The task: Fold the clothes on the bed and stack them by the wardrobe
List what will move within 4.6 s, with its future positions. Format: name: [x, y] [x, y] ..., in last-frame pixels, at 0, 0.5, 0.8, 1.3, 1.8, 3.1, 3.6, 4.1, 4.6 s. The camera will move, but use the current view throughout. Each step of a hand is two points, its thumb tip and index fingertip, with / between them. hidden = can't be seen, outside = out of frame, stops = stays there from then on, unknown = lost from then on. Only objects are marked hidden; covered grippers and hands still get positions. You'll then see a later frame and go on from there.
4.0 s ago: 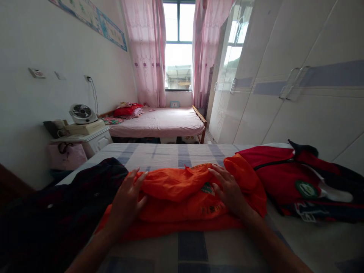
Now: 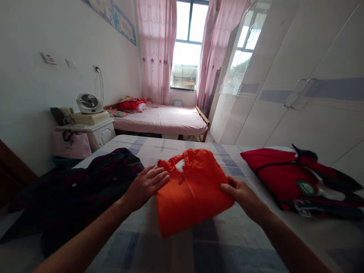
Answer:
orange jacket: [192, 190] [190, 202] [188, 203] [188, 199] [188, 199] [310, 164] [306, 167] stops
dark plaid shirt: [77, 199] [77, 199] [77, 199] [77, 199] [77, 199] [77, 199] [77, 199] [77, 199] [93, 195]
left hand: [159, 183]/[170, 178] [192, 206]/[196, 186] [186, 196]/[187, 180] [177, 187]/[175, 175] [174, 183]/[175, 175] [173, 184]/[174, 180] [174, 185]/[175, 182] [148, 184]/[148, 169] [115, 163]/[115, 165]
right hand: [220, 183]/[216, 185] [200, 191]/[197, 172] [200, 190]/[202, 177] [205, 175]/[204, 178] [203, 180]/[200, 180] [328, 176]/[339, 174] [310, 155]/[321, 147] [257, 174]/[259, 157] [233, 186]/[230, 181]

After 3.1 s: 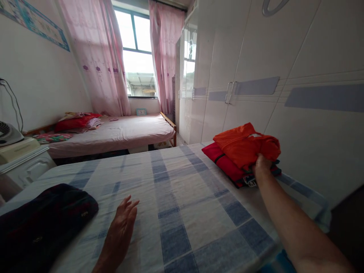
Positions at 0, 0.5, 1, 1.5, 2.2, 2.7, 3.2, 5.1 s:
dark plaid shirt: [41, 226] [41, 226] [41, 226] outside [151, 207] [152, 212] [147, 200] [137, 178]
left hand: [135, 209]/[139, 202] [137, 209]/[141, 203] [100, 224]/[97, 204] [33, 217]/[37, 218] [171, 233]/[178, 217] [127, 220]/[124, 204] unknown
right hand: [257, 151]/[263, 148] [243, 139]/[248, 131] [213, 167]/[210, 151] [200, 184]/[198, 179] [204, 181]/[200, 175] [159, 212]/[162, 198] [215, 167]/[214, 169] [196, 139]/[195, 137]

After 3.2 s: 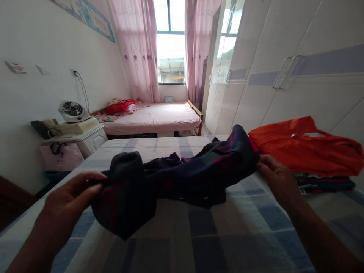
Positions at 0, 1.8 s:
dark plaid shirt: [179, 178] [176, 158]
right hand: [255, 161]/[252, 164] [234, 128]/[232, 126]

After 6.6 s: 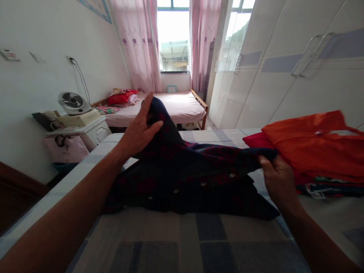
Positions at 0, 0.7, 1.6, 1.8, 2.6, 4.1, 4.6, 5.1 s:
dark plaid shirt: [185, 174] [184, 183] [191, 181] [189, 178] [187, 170] [192, 168] [188, 168] [191, 191]
left hand: [163, 124]/[162, 101] [105, 184]/[105, 181] [115, 174]/[114, 178] [118, 144]/[116, 149] [102, 198]/[108, 201] [116, 173]/[118, 172] [121, 177]/[117, 168] [115, 208]/[118, 202]
right hand: [260, 156]/[254, 155] [221, 152]/[221, 149] [243, 156]/[242, 159] [237, 133]/[236, 134] [282, 176]/[279, 176] [258, 158]/[251, 156] [258, 178]/[256, 174] [295, 218]/[283, 206]

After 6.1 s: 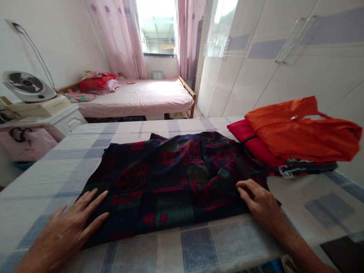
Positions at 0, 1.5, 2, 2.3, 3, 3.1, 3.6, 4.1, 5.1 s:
dark plaid shirt: [173, 186] [180, 182] [188, 180] [177, 183] [174, 182] [174, 186] [172, 184] [170, 180] [177, 183]
right hand: [239, 189]/[235, 188] [240, 193]/[233, 192] [236, 193]/[229, 190] [237, 191]/[231, 190] [245, 187]/[237, 180] [245, 179]/[238, 177] [245, 186]/[241, 181] [244, 189]/[240, 182] [247, 188]/[245, 188]

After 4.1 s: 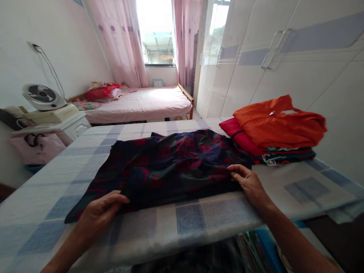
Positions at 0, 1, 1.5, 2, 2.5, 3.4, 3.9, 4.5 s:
right hand: [230, 172]/[228, 169] [234, 174]/[232, 174] [220, 182]/[215, 176] [218, 181]/[214, 179] [217, 181]/[214, 179] [198, 169]/[194, 166] [198, 128]/[199, 128] [206, 128]/[205, 126]

